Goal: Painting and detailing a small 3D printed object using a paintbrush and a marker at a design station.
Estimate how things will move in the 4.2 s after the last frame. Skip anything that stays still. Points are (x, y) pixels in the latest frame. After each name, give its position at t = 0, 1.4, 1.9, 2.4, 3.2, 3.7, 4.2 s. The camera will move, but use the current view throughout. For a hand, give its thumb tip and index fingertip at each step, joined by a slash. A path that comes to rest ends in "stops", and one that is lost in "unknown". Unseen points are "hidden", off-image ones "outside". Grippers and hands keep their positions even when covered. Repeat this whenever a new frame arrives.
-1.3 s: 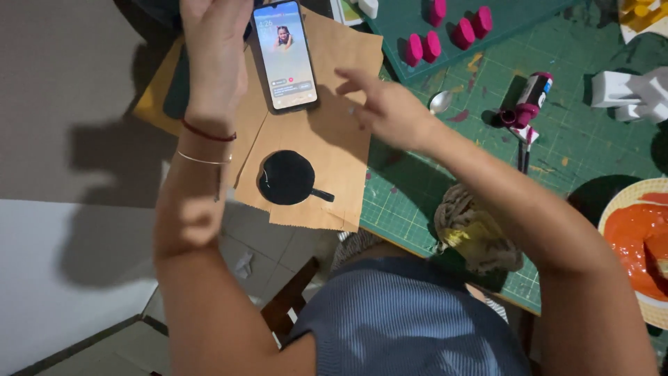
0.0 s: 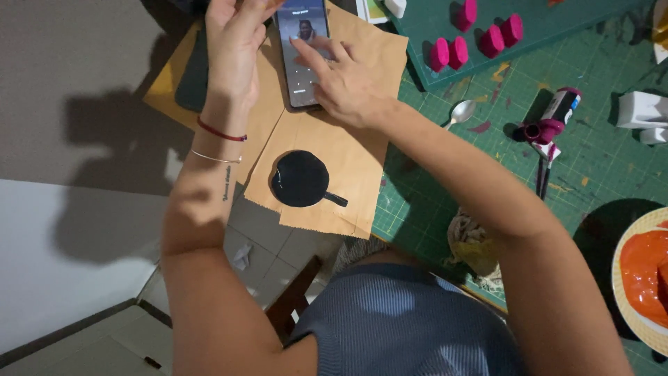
small pink and white 3D printed piece: hidden hidden hidden hidden (608, 121) (575, 106) (583, 107)
thin black paintbrush: (543, 175) (543, 175) (543, 175) (543, 175) (550, 174) (598, 175) (613, 173)
left hand: outside outside (310, 0)/outside (527, 48)/(552, 3) (577, 122)/(581, 113) (551, 114)/(550, 103) (568, 121)/(557, 114)
right hand: (319, 85)/(296, 44) (371, 123)/(353, 79) (381, 122)/(363, 79) outside (547, 190)/(567, 203) (591, 193)/(597, 200) (612, 188)/(622, 178)

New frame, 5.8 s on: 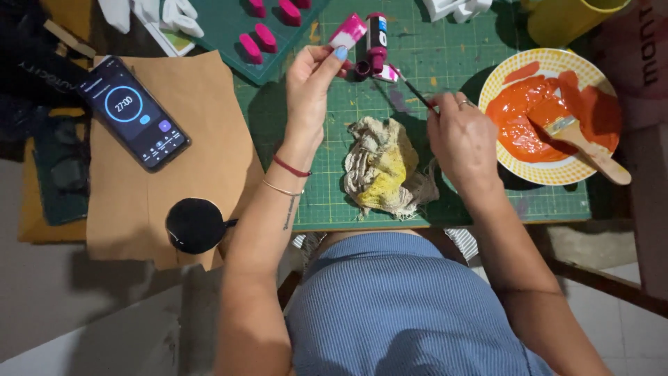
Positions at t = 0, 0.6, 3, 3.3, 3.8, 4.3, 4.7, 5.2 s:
thin black paintbrush: (423, 99) (420, 111) (420, 111) (420, 111) (417, 95) (406, 103) (425, 66) (445, 53)
right hand: (433, 109)/(436, 105) (588, 20)/(584, 5) unknown

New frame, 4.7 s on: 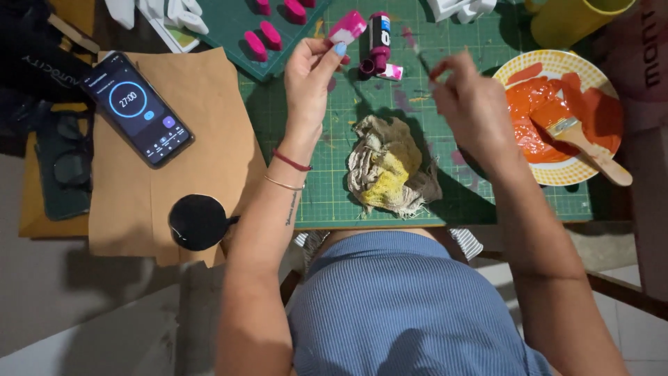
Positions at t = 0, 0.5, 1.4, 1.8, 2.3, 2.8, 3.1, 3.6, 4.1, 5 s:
thin black paintbrush: (429, 71) (450, 59) (424, 78) (387, 84) (389, 83) (422, 101) (424, 102) (430, 98) (435, 96) (423, 101)
left hand: (339, 50)/(335, 46) (336, 51)/(331, 50) (346, 54)/(340, 52) (346, 53)/(340, 52) (345, 51)/(338, 51) (349, 53)/(344, 51) stops
right hand: (439, 84)/(438, 75) (425, 54)/(410, 55) (403, 76)/(404, 75) (389, 98)/(381, 96) (388, 90)/(390, 91) (410, 94)/(398, 80) (409, 93)/(397, 79) (416, 85)/(398, 76) (421, 81)/(404, 73) (413, 90)/(397, 79)

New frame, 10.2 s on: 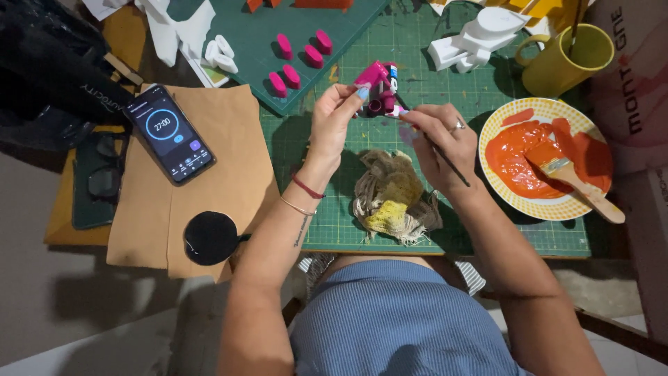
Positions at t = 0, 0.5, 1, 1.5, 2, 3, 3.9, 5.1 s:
thin black paintbrush: (428, 138) (418, 143) (419, 142) (419, 140) (421, 140) (457, 117) (459, 128) (451, 126)
right hand: (418, 126)/(401, 117) (406, 131)/(394, 123) (407, 131)/(394, 120) (406, 127)/(394, 118) (407, 129)/(394, 120) (448, 109)/(432, 104) (450, 124)/(434, 119) (438, 120)/(425, 118)

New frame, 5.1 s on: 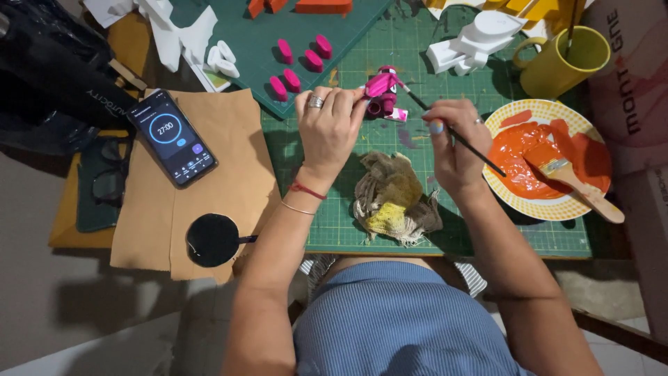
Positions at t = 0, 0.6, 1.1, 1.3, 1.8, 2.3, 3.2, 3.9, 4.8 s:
small pink and white 3D printed piece: (380, 84) (378, 86) (376, 90) (375, 91) (379, 87) (383, 87) (381, 87) (379, 89) (363, 89)
thin black paintbrush: (449, 127) (449, 124) (452, 130) (449, 142) (445, 145) (447, 139) (444, 144) (443, 146) (442, 110)
left hand: (365, 95)/(356, 97) (370, 96)/(360, 90) (369, 99)/(356, 82) (366, 101)/(355, 82) (367, 100)/(371, 85) (364, 98)/(376, 85) (362, 99)/(371, 81) (366, 97)/(365, 79) (361, 97)/(345, 62)
right hand: (436, 122)/(423, 119) (439, 119)/(425, 117) (439, 123)/(424, 121) (436, 135)/(422, 131) (430, 139)/(418, 135) (432, 133)/(417, 132) (426, 136)/(412, 132) (430, 136)/(417, 133) (429, 103)/(421, 106)

